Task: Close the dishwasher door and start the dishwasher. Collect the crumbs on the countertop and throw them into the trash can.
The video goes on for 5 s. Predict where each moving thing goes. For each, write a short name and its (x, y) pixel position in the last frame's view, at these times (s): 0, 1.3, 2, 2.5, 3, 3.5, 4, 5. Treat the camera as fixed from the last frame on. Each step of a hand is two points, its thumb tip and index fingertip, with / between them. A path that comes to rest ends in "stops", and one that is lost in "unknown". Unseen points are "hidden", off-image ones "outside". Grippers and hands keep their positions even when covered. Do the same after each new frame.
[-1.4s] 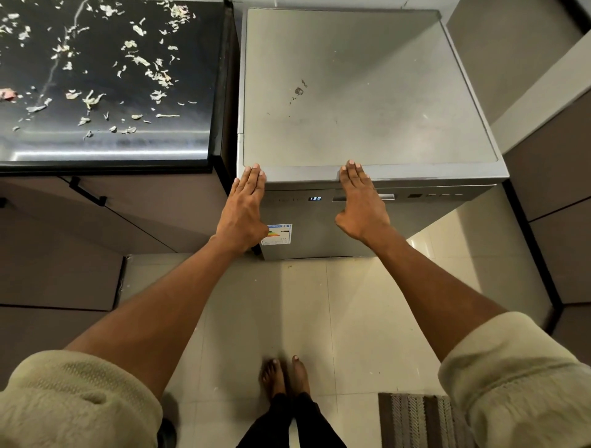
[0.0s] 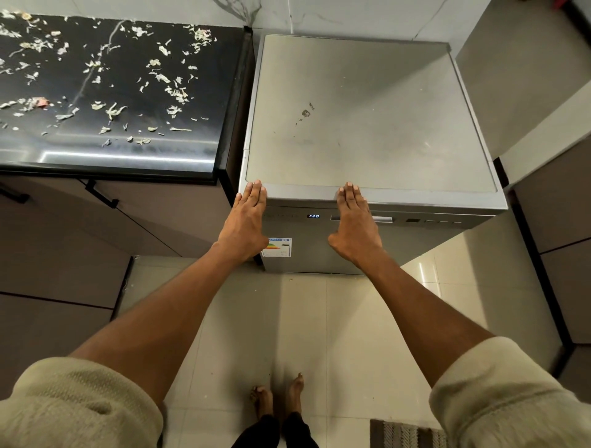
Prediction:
pale vegetable peel crumbs: (120, 103) (120, 103) (120, 103) (120, 103) (120, 103) (120, 103) (120, 103) (101, 97)
left hand: (269, 240)/(259, 187) (269, 240)/(260, 186) (270, 239)/(260, 185) (269, 233)/(262, 182) (256, 226)/(263, 183) (154, 179)/(160, 139) (109, 161)/(108, 135) (71, 95)/(61, 83)
right hand: (333, 234)/(344, 188) (328, 237)/(345, 187) (326, 237)/(344, 185) (326, 233)/(343, 184) (307, 211)/(329, 193) (186, 157)/(200, 122) (120, 143)/(164, 122) (89, 113)/(108, 83)

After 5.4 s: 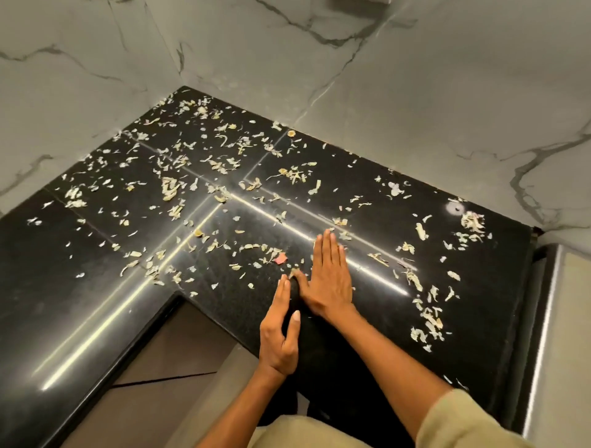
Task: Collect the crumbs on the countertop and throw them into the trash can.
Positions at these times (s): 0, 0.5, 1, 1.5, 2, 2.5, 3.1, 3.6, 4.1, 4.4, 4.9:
pale vegetable peel crumbs: (309, 254) (285, 259) (308, 239) (334, 244) (358, 252) (351, 252) (355, 249) (347, 251) (356, 242) (351, 242) (308, 228)
left hand: (296, 307)/(286, 279) (248, 305)/(235, 282) (262, 302)/(244, 277) (329, 299)/(315, 269) (352, 304)/(337, 271) (348, 291)/(335, 260) (352, 276)/(338, 248) (356, 277)/(341, 248) (355, 278)/(340, 249) (343, 272)/(331, 248) (295, 275)/(279, 255)
right hand: (298, 266)/(322, 235) (248, 321)/(240, 288) (277, 268)/(280, 239) (399, 322)/(429, 296) (378, 291)/(418, 279) (440, 288)/(477, 278) (392, 254)/(406, 233) (441, 224)/(471, 210) (392, 254)/(401, 233) (385, 274)/(410, 257) (309, 235)/(320, 213)

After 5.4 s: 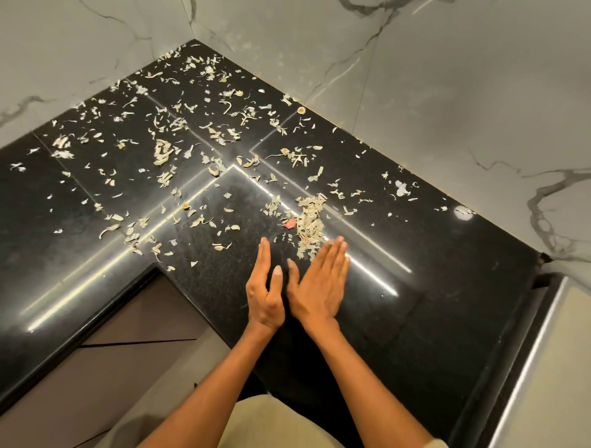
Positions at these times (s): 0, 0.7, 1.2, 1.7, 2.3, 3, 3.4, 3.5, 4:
pale vegetable peel crumbs: (305, 224) (287, 211) (291, 209) (289, 209) (292, 210) (277, 205) (275, 206) (268, 204) (254, 200)
left hand: (277, 267)/(266, 243) (286, 264)/(267, 240) (301, 245)/(279, 224) (300, 249)/(280, 223) (264, 255)/(246, 228) (169, 267)/(150, 245) (116, 261)/(100, 243) (115, 257)/(100, 239) (100, 246)/(89, 229)
right hand: (292, 257)/(330, 241) (379, 268)/(416, 256) (381, 225)/(400, 209) (413, 210)/(439, 196) (363, 228)/(387, 214) (210, 257)/(219, 223) (134, 279)/(133, 245) (138, 260)/(144, 228) (108, 249)/(109, 222)

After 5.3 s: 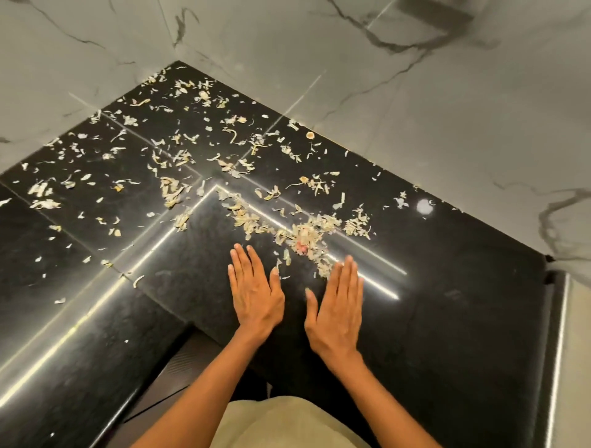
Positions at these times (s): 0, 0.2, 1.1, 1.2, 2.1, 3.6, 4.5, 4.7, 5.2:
pale vegetable peel crumbs: (305, 237) (308, 236) (293, 213) (291, 214) (290, 217) (294, 217) (297, 218) (295, 219) (288, 220)
left hand: (271, 269)/(244, 247) (284, 260)/(259, 238) (297, 222)/(262, 218) (292, 223)/(259, 216) (279, 225)/(250, 212) (279, 227)/(251, 212) stops
right hand: (312, 290)/(342, 265) (302, 284)/(340, 266) (407, 223)/(424, 208) (413, 212)/(433, 200) (426, 212)/(444, 202) (358, 196)/(354, 183) (357, 192)/(349, 180) (370, 174)/(370, 161) (302, 208)/(290, 200)

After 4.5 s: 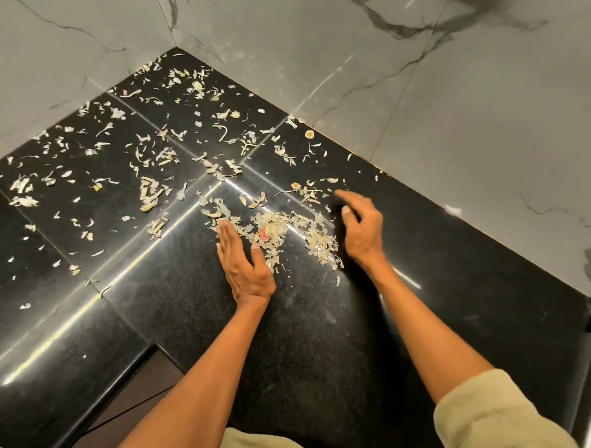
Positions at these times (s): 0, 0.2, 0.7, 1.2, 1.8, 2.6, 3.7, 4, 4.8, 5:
pale vegetable peel crumbs: (279, 233) (278, 233) (268, 235) (272, 242) (242, 231) (241, 228) (244, 228) stops
left hand: (253, 244)/(226, 223) (252, 244)/(226, 224) (252, 246)/(228, 224) (245, 251)/(229, 225) (208, 238)/(195, 216) (209, 234)/(197, 215) stops
right hand: (351, 207)/(345, 191) (371, 184)/(374, 168) (284, 223)/(274, 212) (315, 235)/(325, 217) (297, 247)/(320, 230) (335, 214)/(365, 203) (269, 187)/(268, 173) (294, 139)/(299, 126) (280, 140)/(285, 122) (274, 134)/(281, 114)

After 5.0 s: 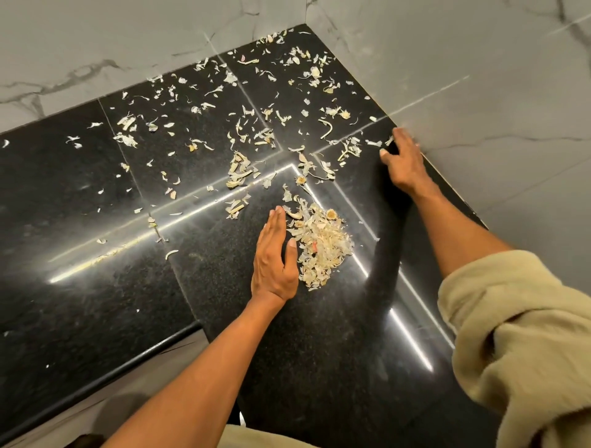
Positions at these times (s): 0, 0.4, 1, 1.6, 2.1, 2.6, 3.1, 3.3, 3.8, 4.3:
right hand: (382, 150)/(396, 130) (370, 173)/(370, 155) (361, 197)/(356, 181) (412, 239)/(414, 220) (453, 252)/(456, 229) (468, 235)/(470, 214) (466, 234)/(472, 213) (459, 237)/(464, 214) (428, 242)/(431, 218) (401, 230)/(421, 216)

